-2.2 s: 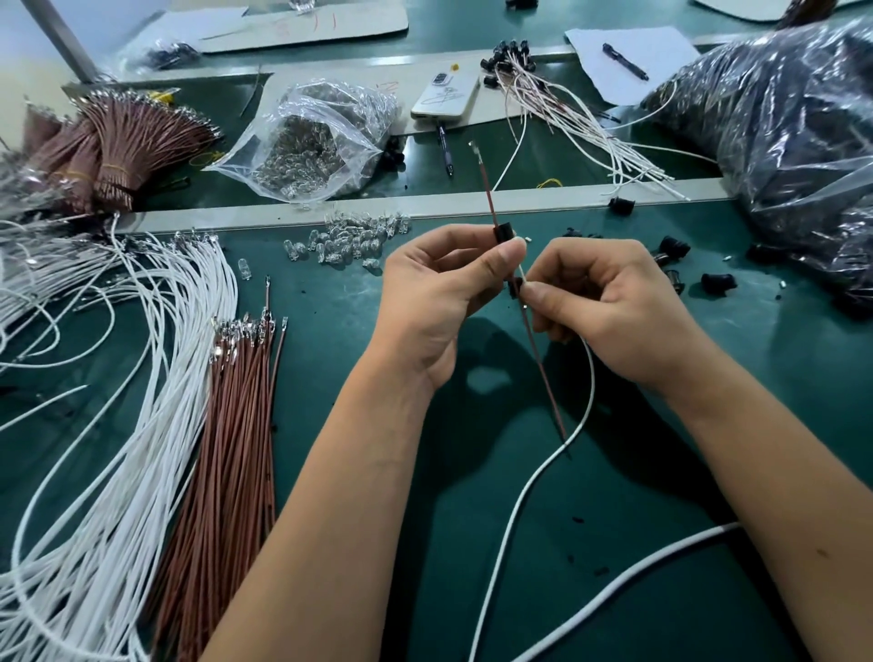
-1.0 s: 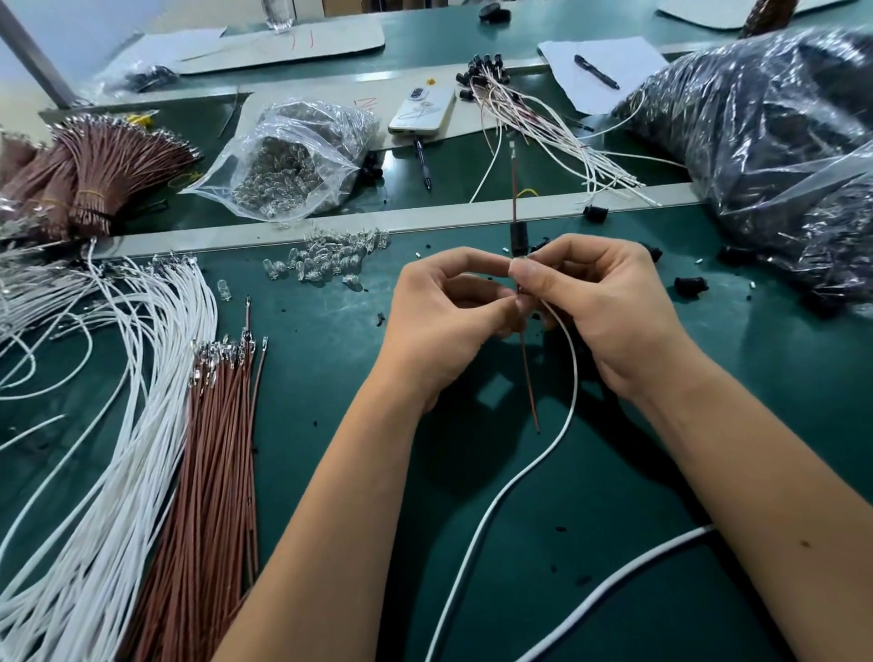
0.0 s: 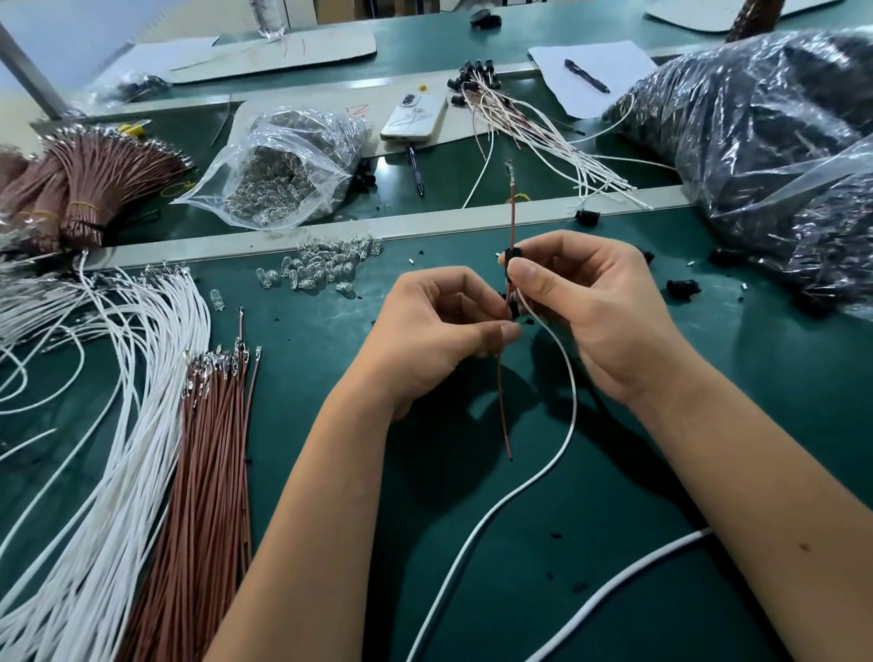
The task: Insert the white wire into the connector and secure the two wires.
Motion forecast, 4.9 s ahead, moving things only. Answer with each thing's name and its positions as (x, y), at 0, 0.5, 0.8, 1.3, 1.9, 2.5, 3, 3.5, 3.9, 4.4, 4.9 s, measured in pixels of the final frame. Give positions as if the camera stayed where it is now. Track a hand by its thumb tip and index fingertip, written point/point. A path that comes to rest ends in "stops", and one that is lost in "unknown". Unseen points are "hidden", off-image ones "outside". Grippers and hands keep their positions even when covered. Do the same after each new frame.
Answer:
black plastic connector: (513, 257) (532, 239) (521, 247) (526, 241) (526, 239) (524, 247) (523, 254) (523, 248) (530, 238) (534, 234) (507, 248)
brown wire with metal terminal: (506, 321) (509, 345) (486, 344) (493, 344) (497, 344) (503, 353) (494, 355) (496, 352) (505, 349) (501, 329) hidden
long white wire: (546, 470) (531, 459) (530, 458) (529, 459) (524, 461) (523, 465) (526, 473) (522, 469) (513, 461) (499, 447) (449, 447)
left hand: (515, 338)/(499, 324) (527, 342)/(516, 328) (521, 303)/(504, 301) (520, 315)/(509, 309) (521, 316)/(511, 310) (520, 304)/(516, 306) (514, 302)/(510, 302) (515, 300)/(510, 301) (520, 298)/(517, 298) (522, 290)/(518, 289) (490, 265)/(488, 263)
right hand: (513, 268)/(510, 260) (537, 250)/(528, 239) (522, 261)/(521, 247) (530, 256)/(521, 244) (523, 252)/(521, 243) (532, 252)/(520, 255) (526, 261)/(523, 261) (526, 260)/(524, 253) (535, 251)/(532, 243) (524, 248)/(535, 227) (502, 265)/(507, 239)

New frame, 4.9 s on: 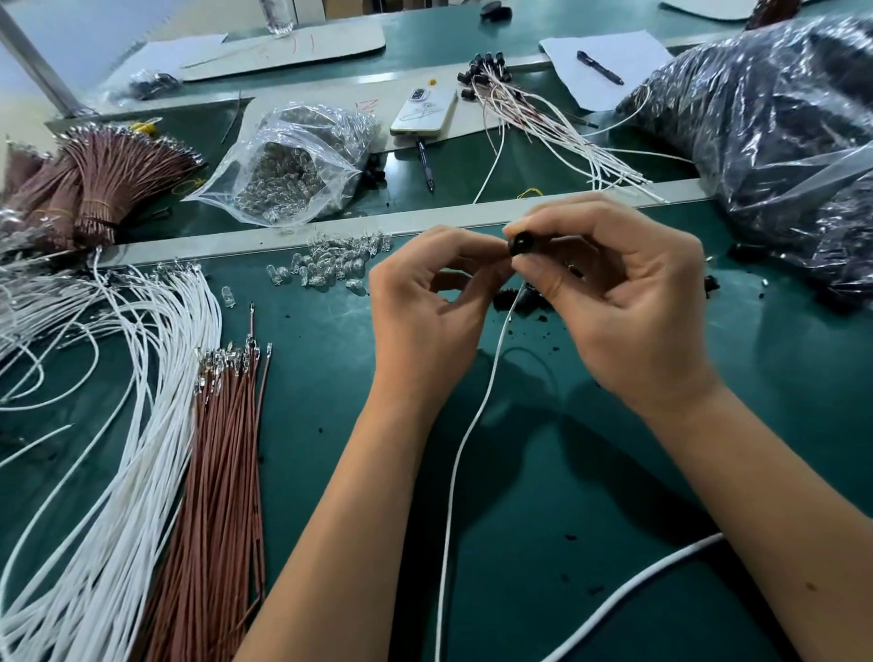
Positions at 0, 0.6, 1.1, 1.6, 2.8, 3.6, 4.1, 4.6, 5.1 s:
black plastic connector: (521, 243) (530, 254) (534, 249) (500, 254) (519, 265) (494, 251) (510, 262) (505, 261) (503, 260)
brown wire with metal terminal: hidden hidden hidden (490, 377) (449, 394) (458, 395) (472, 380) (485, 370) (488, 370)
long white wire: (461, 446) (461, 447) (457, 448) (443, 447) (429, 459) (452, 455) (458, 455) (469, 464) (470, 464)
left hand: (504, 261)/(502, 259) (510, 275)/(505, 287) (520, 278)/(501, 297) (512, 277)/(503, 244) (534, 294)/(521, 250) (528, 271)/(489, 251) (524, 291)/(502, 254) (530, 289)/(495, 256) (525, 286)/(491, 265)
right hand: (516, 260)/(522, 234) (513, 261)/(531, 244) (515, 262)/(532, 243) (507, 284)/(504, 252) (513, 282)/(519, 260) (503, 269)/(511, 279) (505, 278)/(513, 279) (522, 262)/(512, 258) (531, 262)/(516, 263)

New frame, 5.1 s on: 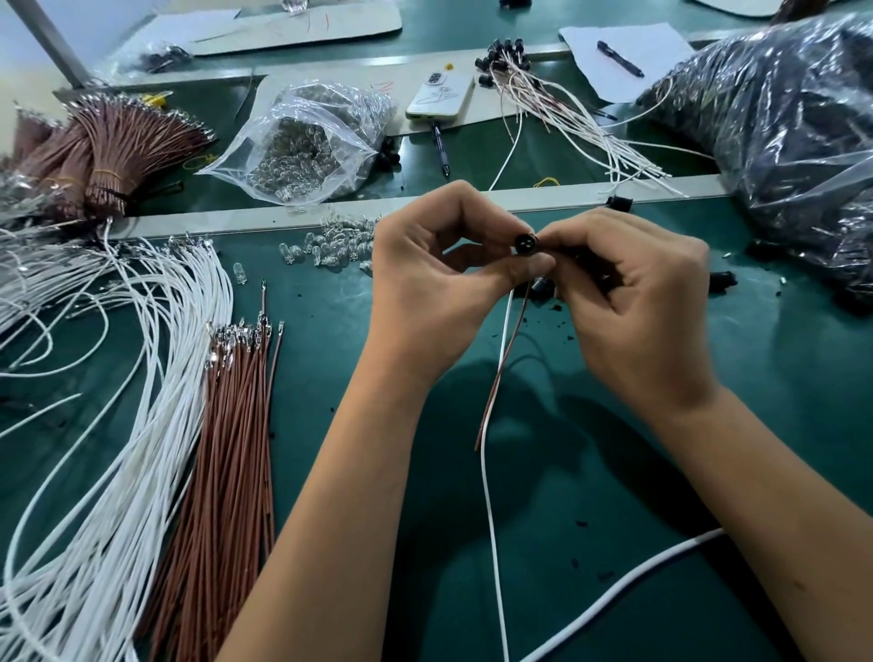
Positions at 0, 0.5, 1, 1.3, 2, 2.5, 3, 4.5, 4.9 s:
black plastic connector: (525, 244) (526, 247) (530, 248) (527, 248) (527, 245) (453, 226) (255, 224) (492, 256) (492, 263)
brown wire with metal terminal: (505, 355) (501, 358) (495, 362) (498, 357) (488, 364) (488, 363) (368, 354) hidden (457, 272)
long white wire: (483, 448) (484, 451) (484, 452) (483, 454) (478, 449) (492, 447) (433, 450) (463, 486) (459, 493)
left hand: (547, 271)/(515, 248) (544, 274)/(512, 251) (551, 279)/(537, 223) (552, 278)/(535, 227) (545, 279)/(517, 229) (474, 247)/(453, 230) (275, 215)/(265, 230) (507, 271)/(496, 253) (502, 281)/(494, 260)
right hand: (553, 248)/(538, 249) (552, 253)/(540, 251) (552, 258)/(538, 252) (550, 260)/(535, 256) (527, 255)/(523, 263) (466, 280)/(470, 294) (355, 264)/(369, 257) (521, 251)/(522, 254) (522, 259)/(526, 266)

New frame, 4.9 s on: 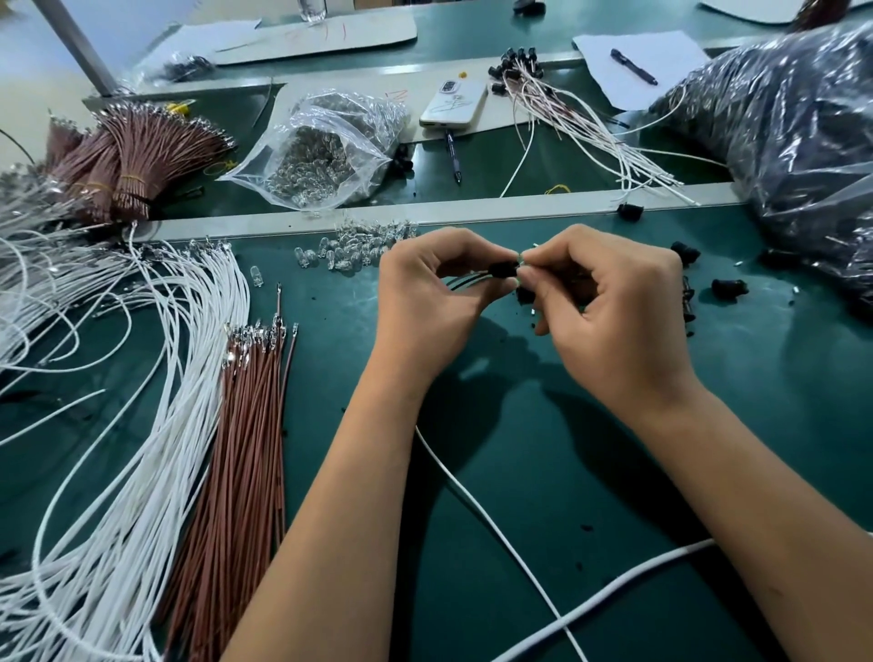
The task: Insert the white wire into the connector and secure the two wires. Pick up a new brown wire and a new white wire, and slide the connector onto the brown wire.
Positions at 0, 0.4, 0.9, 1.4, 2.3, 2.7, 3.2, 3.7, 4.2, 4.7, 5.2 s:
black plastic connector: (502, 269) (506, 280) (513, 286) (512, 280) (538, 282) (542, 116) outside hidden hidden hidden hidden
brown wire with metal terminal: (468, 277) (469, 284) (320, 454) (314, 456) (322, 442) (533, 222) (592, 77) hidden hidden hidden hidden
long white wire: (467, 494) (469, 505) (464, 526) (460, 531) (460, 530) (512, 436) (701, 110) (558, 142) (541, 193) (564, 130) (564, 130)
small clear bulb: (522, 265) (524, 277) hidden hidden hidden (543, 98) hidden hidden hidden hidden hidden
black plastic connector: hidden hidden hidden hidden hidden hidden hidden (535, 304) (550, 303) (392, 313) (210, 325)
left hand: (511, 286)/(504, 266) (511, 297)/(507, 274) (517, 306)/(512, 287) (523, 302)/(507, 283) (540, 305)/(530, 283) (564, 133)/(539, 143) (622, 126)/(627, 142) (536, 166)/(546, 168) (534, 310)/(540, 290) (263, 275)/(273, 263) (219, 303)/(216, 293)
right hand: (531, 265)/(535, 272) (528, 283)/(535, 285) (528, 289)/(538, 295) (524, 281)/(531, 283) (558, 265)/(570, 280) (503, 236)/(500, 272) (586, 40)/(570, 38) (549, 80)/(563, 74) (551, 134)/(549, 137) (320, 335)/(337, 357) (298, 332)/(314, 334)

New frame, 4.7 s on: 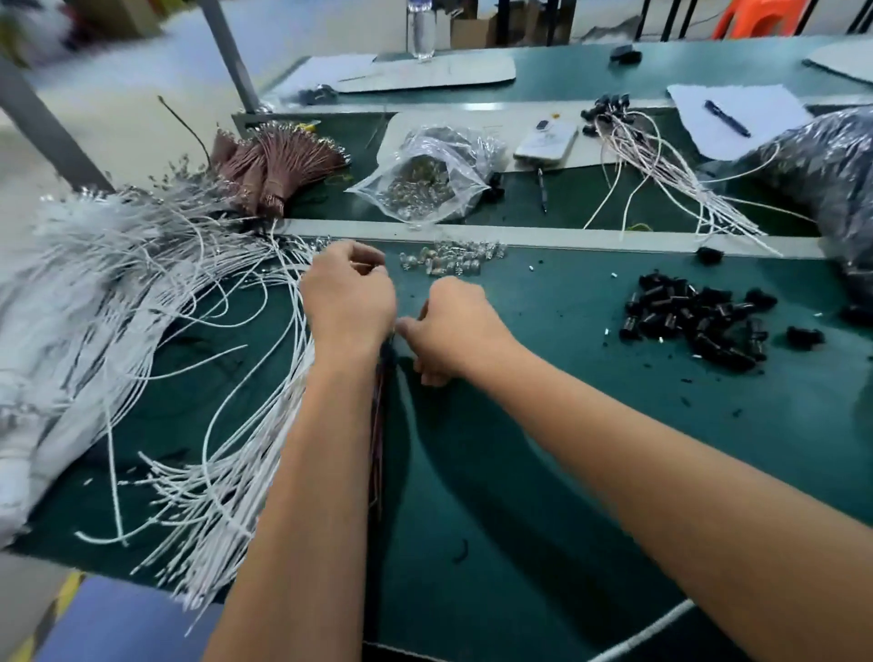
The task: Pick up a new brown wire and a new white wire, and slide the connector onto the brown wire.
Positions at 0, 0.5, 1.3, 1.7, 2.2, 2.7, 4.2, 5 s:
black plastic connector: (475, 318) (329, 307) hidden hidden (600, 284) (605, 284) (626, 298) (624, 301)
brown wire with metal terminal: hidden (404, 418) (593, 235) (592, 236) (748, 268) (754, 269) (778, 268) (747, 266)
left hand: (378, 272)/(386, 263) (343, 290)/(341, 282) (610, 286)/(608, 281) (601, 299)/(598, 287) (612, 307)/(597, 285) (618, 303)/(604, 279) (635, 311)/(620, 301) (644, 312)/(625, 297)
right hand: (414, 327)/(426, 347) (396, 322)/(410, 326) (637, 234)/(635, 265) (619, 305)/(619, 316) (656, 275)/(662, 274) (657, 273)/(666, 273) (653, 271)/(624, 283) (640, 282)/(647, 297)

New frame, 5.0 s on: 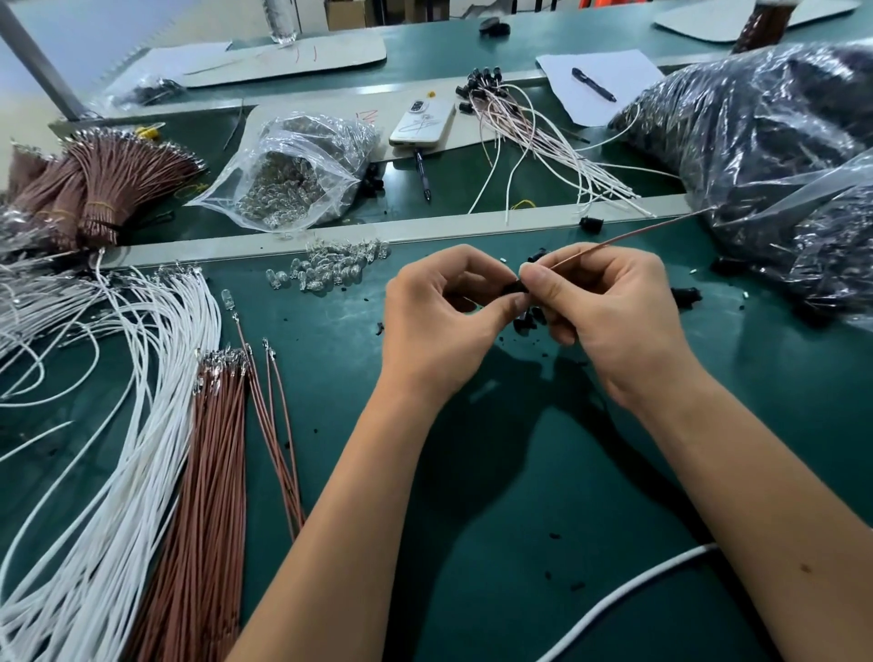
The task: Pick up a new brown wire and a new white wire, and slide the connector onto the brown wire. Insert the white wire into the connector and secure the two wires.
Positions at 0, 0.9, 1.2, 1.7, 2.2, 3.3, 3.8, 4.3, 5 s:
black plastic connector: (514, 289) (345, 226) hidden hidden hidden hidden hidden hidden (463, 303)
brown wire with metal terminal: (621, 238) (392, 311) (308, 377) (180, 476) hidden (129, 498) (123, 468) (394, 343) (460, 434)
long white wire: hidden hidden hidden hidden hidden (162, 260) (221, 197) (355, 193) (519, 195)
left hand: (532, 300)/(511, 287) (340, 213)/(338, 210) (175, 287)/(170, 280) (103, 360)/(95, 351) (183, 375)/(173, 363) (158, 357)/(143, 353) (181, 357)/(153, 338) (369, 216)/(364, 205) (487, 310)/(465, 297)
right hand: (523, 268)/(531, 284) (445, 410)/(477, 423) (253, 333)/(292, 356) (199, 339)/(210, 341) (216, 303)/(248, 305) (155, 336)/(155, 352) (182, 214)/(198, 240) (395, 229)/(403, 286) (540, 254)/(526, 268)

